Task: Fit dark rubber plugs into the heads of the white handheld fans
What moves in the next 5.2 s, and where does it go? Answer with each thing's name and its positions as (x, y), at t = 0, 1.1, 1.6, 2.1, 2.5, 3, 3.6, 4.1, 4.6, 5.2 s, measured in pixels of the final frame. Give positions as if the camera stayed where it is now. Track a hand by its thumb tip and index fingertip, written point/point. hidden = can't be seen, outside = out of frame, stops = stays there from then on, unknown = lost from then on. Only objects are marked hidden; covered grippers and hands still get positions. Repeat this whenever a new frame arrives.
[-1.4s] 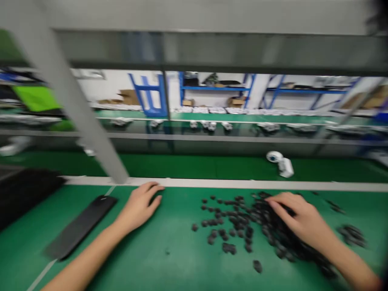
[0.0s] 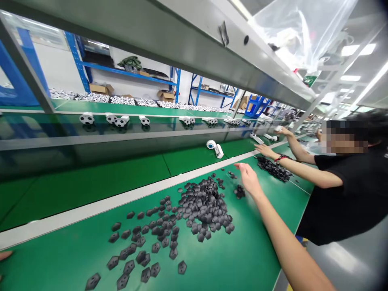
right hand: (241, 165)/(233, 165) (213, 171)/(221, 182) outside/(29, 275) (41, 229)/(59, 236) (65, 249)/(69, 247) (82, 225)/(85, 229) (57, 272)/(62, 266) (95, 236)/(101, 237) outside outside

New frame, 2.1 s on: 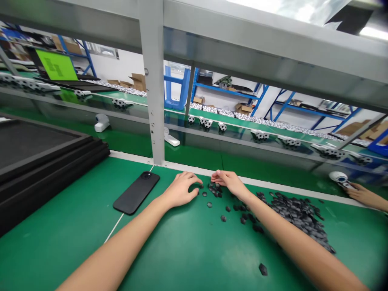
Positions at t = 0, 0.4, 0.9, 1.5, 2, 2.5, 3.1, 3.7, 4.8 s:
white handheld fan: (102, 123) (102, 123) (102, 123) (102, 123) (102, 123) (102, 123) (102, 123) (102, 123) (206, 144)
left hand: (199, 190)/(203, 187) (208, 194)/(207, 195) (211, 190)/(213, 188) (208, 184)/(211, 184) (207, 183)/(208, 185) (199, 181)/(205, 172) (214, 199)/(220, 198) (205, 177)/(206, 175) (198, 144)/(194, 142)
right hand: (217, 169)/(211, 177) (219, 184)/(216, 184) (221, 178)/(218, 181) (213, 192)/(213, 191) (227, 186)/(226, 189) (211, 208)/(209, 204) (260, 238)/(250, 236) (266, 228)/(259, 230) (280, 196)/(270, 193)

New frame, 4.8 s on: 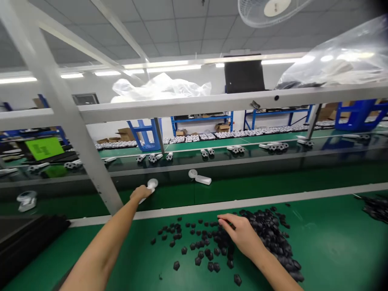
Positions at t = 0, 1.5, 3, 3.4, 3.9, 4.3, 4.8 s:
white handheld fan: (150, 188) (136, 264) (149, 245) (150, 250) (132, 252) (120, 250) (125, 232)
left hand: (158, 185)/(155, 184) (171, 257)/(169, 234) (169, 255)/(168, 228) (176, 277)/(171, 234) (162, 243)/(163, 235) (139, 225)/(143, 223) (145, 232)/(141, 215)
right hand: (222, 220)/(217, 218) (173, 261)/(174, 265) (173, 260)/(173, 256) (167, 262)/(177, 266) (178, 243)/(174, 250) (171, 247)/(168, 238) (152, 245)/(155, 243)

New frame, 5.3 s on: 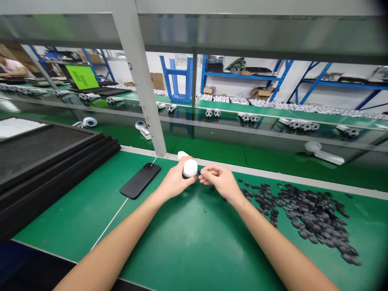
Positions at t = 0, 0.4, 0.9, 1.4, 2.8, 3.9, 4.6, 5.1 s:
white handheld fan: (189, 166) (190, 167) (191, 168) (192, 170) (188, 155) (177, 154) (192, 162) (191, 162)
dark pentagonal rubber plug: hidden hidden hidden hidden hidden (205, 182) (198, 176) hidden
left hand: (196, 178)/(195, 163) (202, 178)/(196, 162) (204, 178)/(197, 163) (202, 174)/(197, 164) (203, 183)/(202, 166) (191, 167)/(190, 157) (201, 180)/(199, 166) (206, 179)/(199, 169)
right hand: (201, 171)/(199, 174) (197, 174)/(199, 176) (198, 173)/(202, 180) (200, 172)/(201, 177) (195, 178)/(200, 179) (205, 184)/(204, 184) (197, 175)/(201, 178) (196, 177)/(205, 181)

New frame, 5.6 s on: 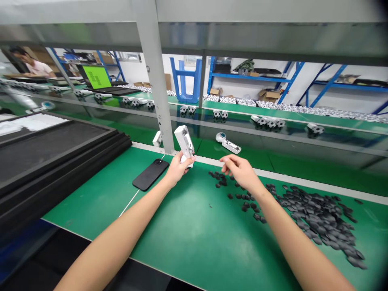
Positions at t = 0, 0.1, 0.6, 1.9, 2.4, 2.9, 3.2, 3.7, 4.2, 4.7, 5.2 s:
white handheld fan: (186, 146) (186, 146) (199, 141) (241, 150) stops
white handheld fan: (158, 138) (158, 138) (158, 138) (187, 162) (188, 168) (191, 171) (195, 182) (197, 184) (201, 183) (195, 179) (198, 180)
dark pentagonal rubber plug: hidden hidden hidden (212, 170) (212, 169) (211, 168) (204, 172) hidden hidden hidden hidden
left hand: (196, 157)/(194, 155) (195, 157)/(193, 154) (193, 136)/(189, 133) (193, 153)/(190, 150) (190, 152)/(195, 165) (199, 157)/(194, 154) (200, 158)/(201, 158) (213, 173)/(203, 161) (214, 173)/(206, 163) (205, 165)/(203, 162) (206, 164)/(207, 161)
right hand: (222, 160)/(218, 165) (221, 168)/(219, 173) (211, 176)/(209, 174) (214, 172)/(213, 174) (213, 171)/(213, 173) (213, 168)/(213, 173) (206, 172)/(206, 176) (209, 172)/(210, 178) (212, 174)/(208, 163) (218, 185)/(216, 185) (224, 184)/(221, 186)

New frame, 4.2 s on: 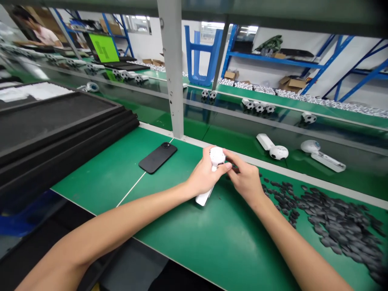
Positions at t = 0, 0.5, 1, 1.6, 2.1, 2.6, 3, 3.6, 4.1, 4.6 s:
white handheld fan: (212, 173) (203, 168) (214, 169) (235, 173) (236, 177) (235, 177) (229, 167) (226, 168) (228, 170) (223, 162)
dark pentagonal rubber plug: hidden (227, 176) (237, 176) (241, 183) (238, 186) hidden hidden hidden hidden hidden
dark pentagonal rubber plug: hidden hidden hidden hidden hidden hidden (242, 187) (233, 183) (231, 182) hidden
left hand: (230, 165)/(219, 151) (220, 154)/(216, 151) (224, 153)/(223, 150) (240, 187)/(236, 160) (245, 197)/(236, 165) (243, 190)/(238, 171) (234, 180)/(232, 151) (227, 188)/(229, 166) (240, 191)/(231, 169) (229, 168)/(226, 161)
right hand: (226, 165)/(223, 152) (229, 178)/(227, 177) (241, 178)/(236, 179) (240, 188)/(238, 193) (239, 188)/(240, 195) (263, 181)/(256, 187) (246, 189)/(241, 188) (237, 185)/(235, 189) (231, 184)/(239, 193) (258, 173)/(252, 173)

